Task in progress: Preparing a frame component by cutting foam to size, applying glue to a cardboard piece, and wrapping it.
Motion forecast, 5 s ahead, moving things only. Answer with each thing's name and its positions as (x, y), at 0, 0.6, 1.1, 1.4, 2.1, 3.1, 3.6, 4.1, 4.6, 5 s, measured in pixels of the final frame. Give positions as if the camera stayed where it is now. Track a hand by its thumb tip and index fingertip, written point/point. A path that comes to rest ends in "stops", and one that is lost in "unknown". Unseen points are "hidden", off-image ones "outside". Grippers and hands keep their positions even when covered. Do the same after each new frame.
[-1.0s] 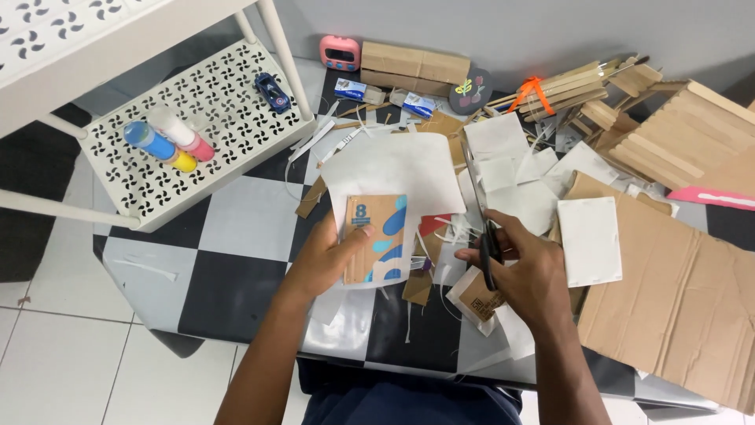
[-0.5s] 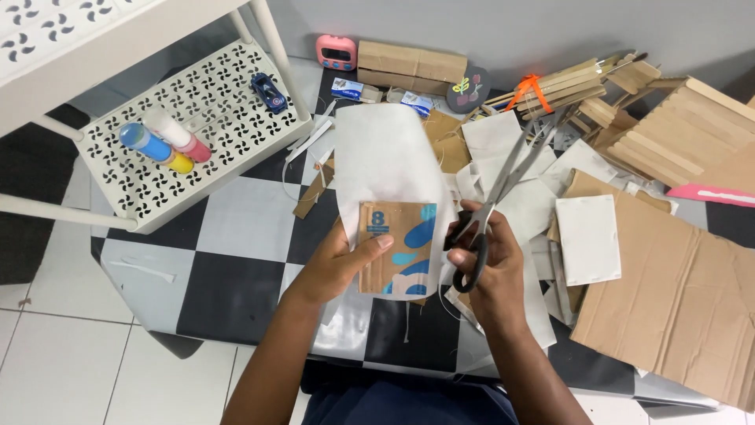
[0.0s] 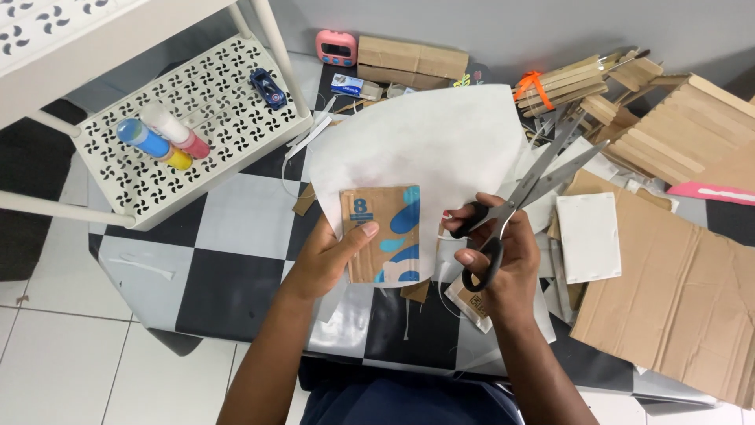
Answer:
black-handled scissors: (510, 208) (456, 270) (444, 268) (447, 262) (447, 271) (438, 254) (436, 251) stops
cardboard piece with blue print: (382, 234) (368, 212) (372, 219) (375, 222) (368, 217) (376, 232) (376, 233) (374, 231) (377, 235) (379, 236)
white foam sheet: (403, 174) (340, 155) (349, 161) (364, 162) (339, 162) (367, 180) stops
left hand: (373, 229)/(375, 187) (358, 201)/(361, 165) (361, 210)/(362, 168) (363, 216)/(364, 176) (356, 212)/(351, 166) (367, 229)/(362, 187) (367, 228)/(360, 184) (364, 227)/(359, 185) (369, 231)/(365, 190) (369, 230)/(365, 191)
right hand: (451, 253)/(480, 195) (471, 323)/(442, 277) (454, 318)/(431, 277) (444, 316)/(427, 265) (459, 328)/(429, 274) (431, 302)/(422, 255) (426, 298)/(420, 252) stops

